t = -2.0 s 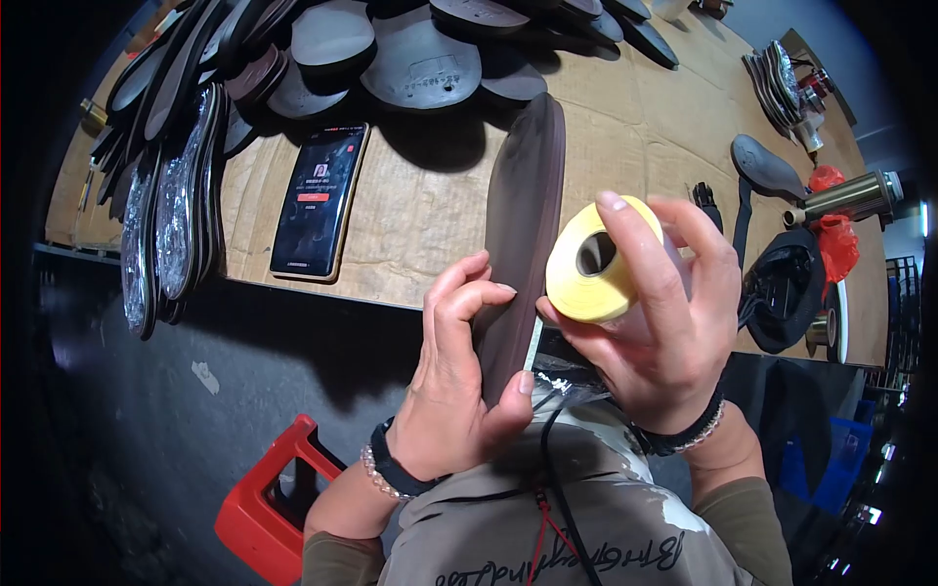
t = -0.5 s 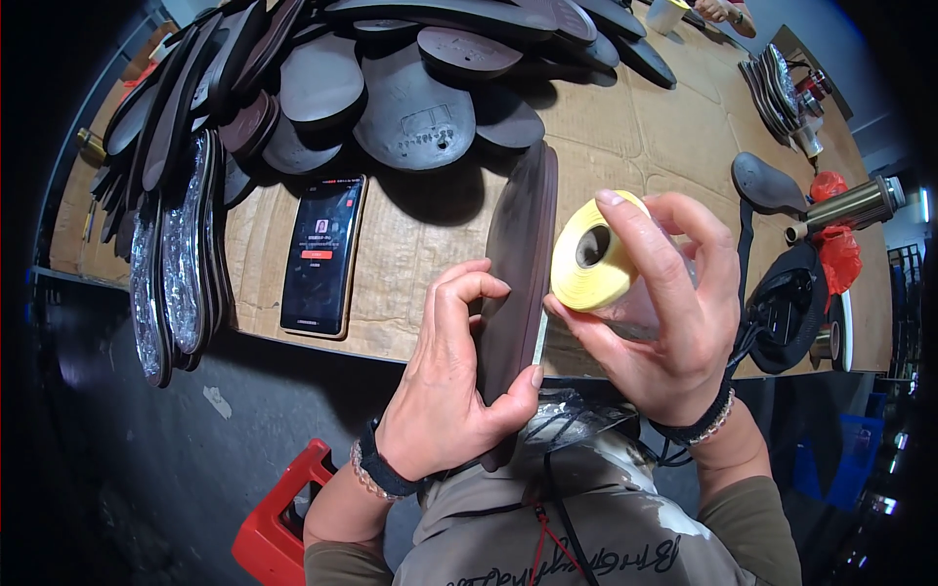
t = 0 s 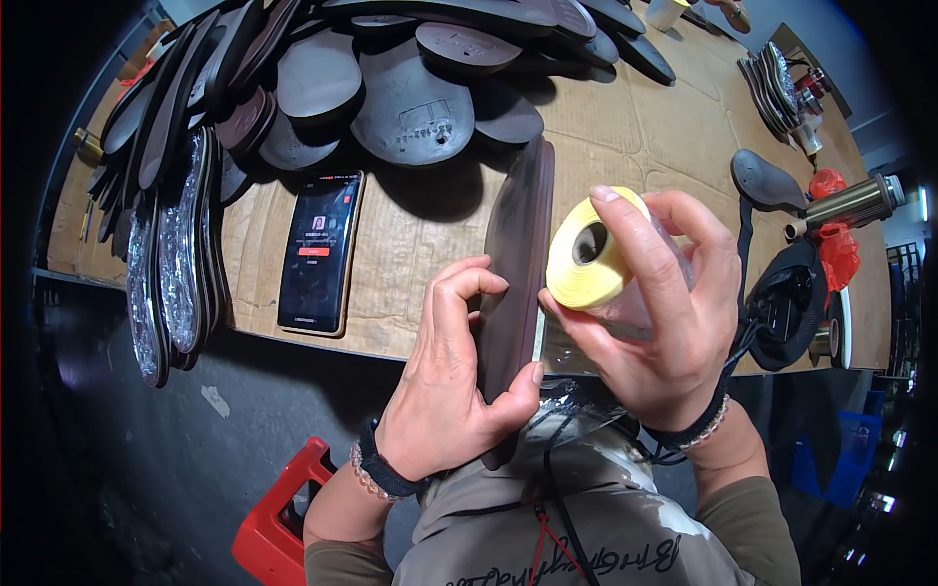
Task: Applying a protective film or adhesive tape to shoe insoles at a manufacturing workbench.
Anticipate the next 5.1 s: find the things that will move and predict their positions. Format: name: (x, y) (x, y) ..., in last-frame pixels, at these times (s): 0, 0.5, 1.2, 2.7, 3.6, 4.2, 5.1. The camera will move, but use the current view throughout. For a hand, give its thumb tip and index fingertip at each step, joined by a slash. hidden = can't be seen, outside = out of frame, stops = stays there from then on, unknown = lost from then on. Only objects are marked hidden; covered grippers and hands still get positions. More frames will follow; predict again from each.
dark brown shoe sole: (517, 286) (531, 283) (522, 279) (501, 311) (523, 307) (508, 293) (536, 304)
roll of yellow tape with clear film: (610, 256) (612, 254) (647, 210) (600, 193) (615, 155) (605, 159) (627, 165)
left hand: (521, 371)/(492, 277) (547, 303)/(509, 235) (545, 318)/(501, 243) (544, 248)/(522, 147) (559, 276)/(529, 149) (553, 230)/(514, 131) (571, 272)/(553, 159)
right hand: (582, 300)/(603, 194) (574, 307)/(614, 177) (598, 267)/(650, 140) (579, 254)/(592, 106) (577, 199)/(600, 91) (571, 197)/(604, 71) (596, 202)/(632, 97)

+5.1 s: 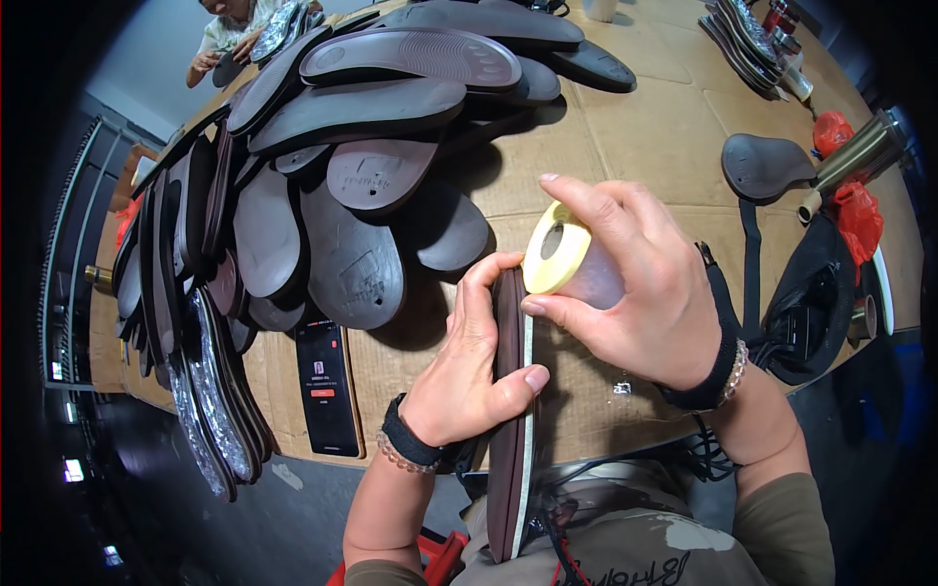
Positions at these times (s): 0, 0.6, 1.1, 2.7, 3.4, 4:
dark brown shoe sole: (511, 418) (511, 417) (514, 472) (537, 456) (545, 461) outside
roll of yellow tape with clear film: (572, 258) (566, 253) (558, 349) (607, 316) (594, 315) hidden
left hand: (540, 381)/(507, 252) (537, 364)/(505, 249) (529, 444)/(473, 281) (576, 462)/(484, 315) (584, 461)/(491, 318) unknown
right hand: (554, 299)/(553, 178) (541, 298)/(554, 171) (519, 391)/(523, 248) (557, 379)/(584, 230) (552, 369)/(567, 231) unknown

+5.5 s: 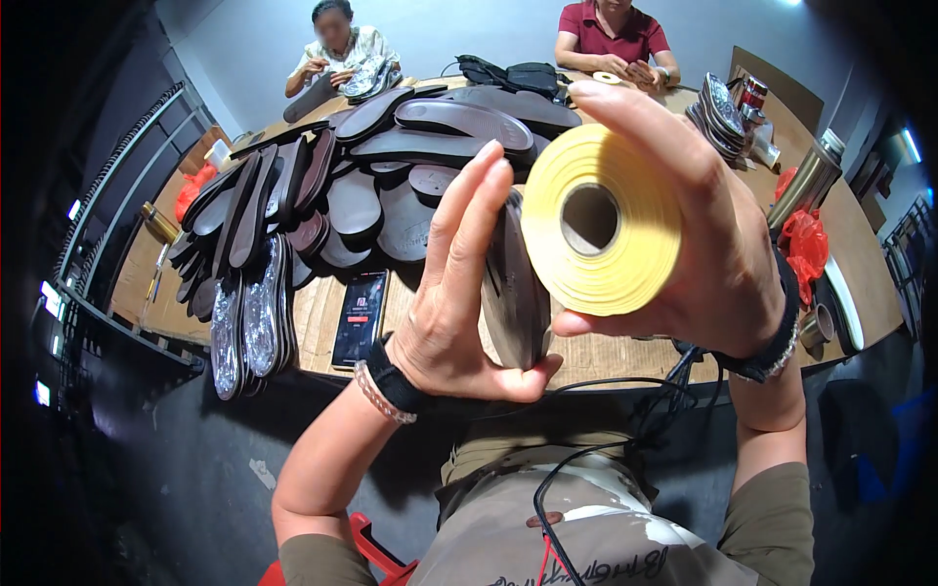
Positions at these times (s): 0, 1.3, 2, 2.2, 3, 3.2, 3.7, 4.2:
dark brown shoe sole: (516, 286) (534, 276) (555, 353) (560, 353) (546, 385) (544, 394) (549, 369) (551, 362)
roll of yellow tape with clear film: (604, 223) (622, 166) (666, 273) (685, 241) (639, 265) (638, 328) (633, 349) (636, 314)
left hand: (546, 355)/(497, 160) (574, 338)/(519, 178) (606, 392)/(557, 261) (605, 389)/(560, 260) (598, 435)/(525, 292) (605, 463)/(539, 321) (589, 445)/(549, 310) (585, 439)/(550, 311)
right hand: (559, 328)/(580, 95) (565, 238)/(632, 66) (602, 402)/(698, 160) (604, 353)/(733, 145) (570, 345)/(673, 166) (574, 400)/(666, 231) (584, 424)/(658, 286) (579, 389)/(671, 251)

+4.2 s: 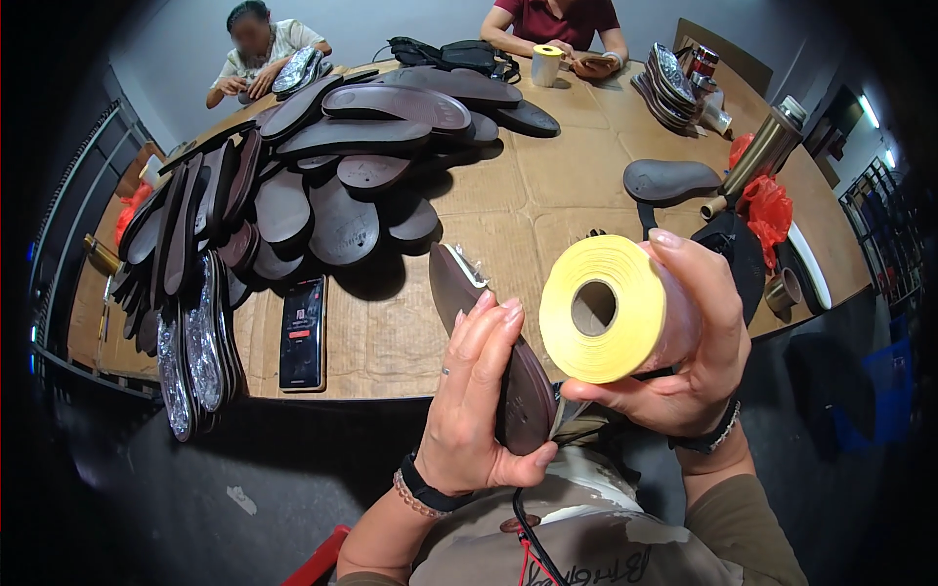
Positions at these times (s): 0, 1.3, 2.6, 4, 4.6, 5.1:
dark brown shoe sole: (516, 366) (463, 325) (447, 320) (450, 313) (464, 319) (462, 312)
roll of yellow tape with clear film: (616, 311) (550, 373) (547, 410) (552, 400) (570, 403) (566, 393)
left hand: (564, 445)/(509, 309) (535, 450)/(497, 344) (531, 463)/(526, 392) (546, 458)/(546, 379) (558, 441)/(563, 392) (569, 426)/(568, 369)
right hand: (553, 397)/(659, 235) (518, 429)/(556, 320) (475, 315)/(466, 276) (481, 332)/(468, 314) (485, 330)/(474, 317) (490, 326)/(487, 318)

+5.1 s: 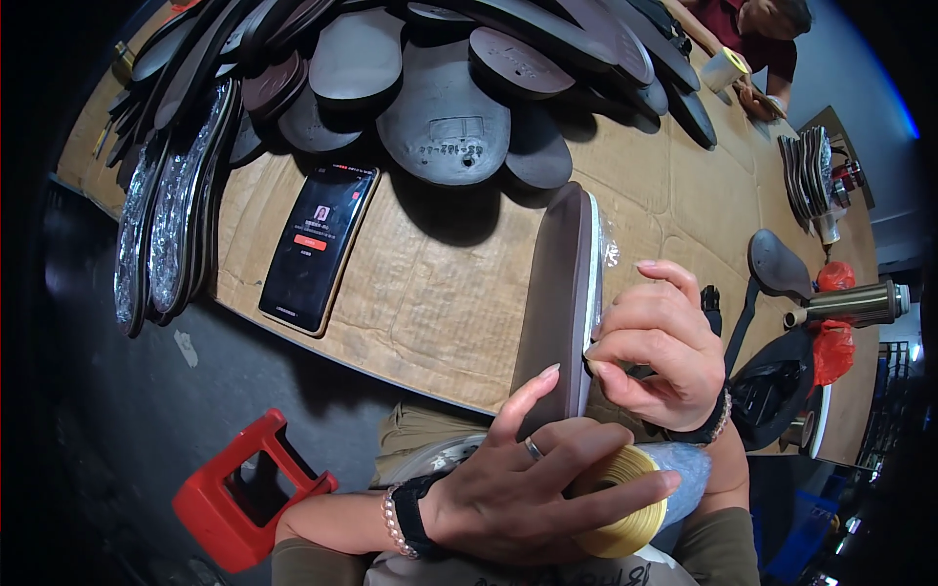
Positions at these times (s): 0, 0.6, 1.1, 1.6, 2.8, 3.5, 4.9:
right hand: (592, 365)/(597, 357) (594, 370)/(595, 354) (605, 384)/(600, 370) (593, 373)/(588, 335) (599, 356)/(597, 336) (590, 362)/(597, 347) (605, 374)/(601, 359)

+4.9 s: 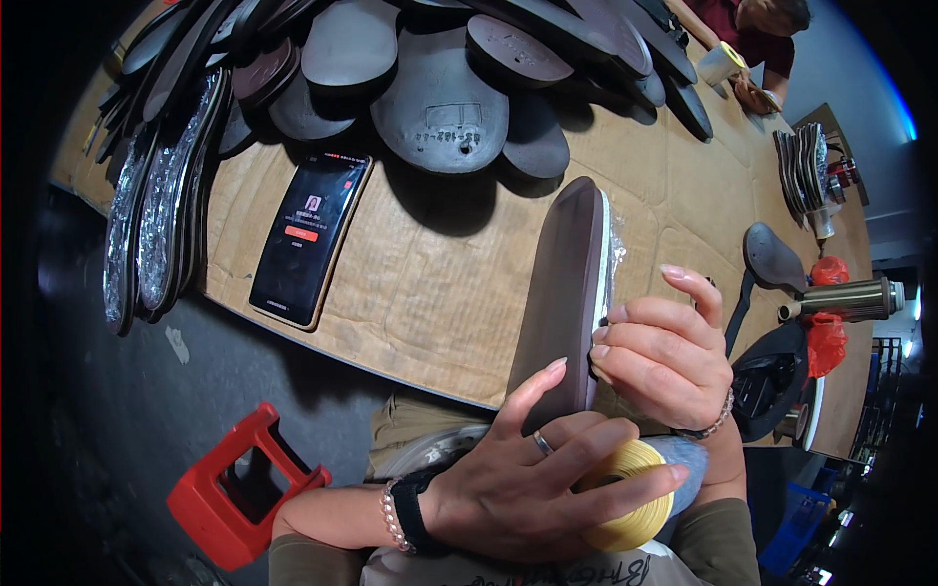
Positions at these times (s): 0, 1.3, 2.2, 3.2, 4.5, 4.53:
dark brown shoe sole: (566, 315) (562, 313) (570, 370) (577, 361) (586, 370) (588, 371)
roll of yellow tape with clear film: (639, 488) (633, 485) (641, 477) (705, 471) (679, 408) (681, 410)
left hand: (625, 518)/(673, 479) (603, 518)/(657, 468) (562, 490)/(624, 383) (550, 480)/(626, 379) (567, 488)/(612, 365) (569, 487)/(612, 364)
right hand: (604, 366)/(600, 351) (715, 447)/(648, 380) (619, 513)/(653, 433) (625, 516)/(744, 404) (615, 421)/(732, 349) (616, 422)/(737, 351)

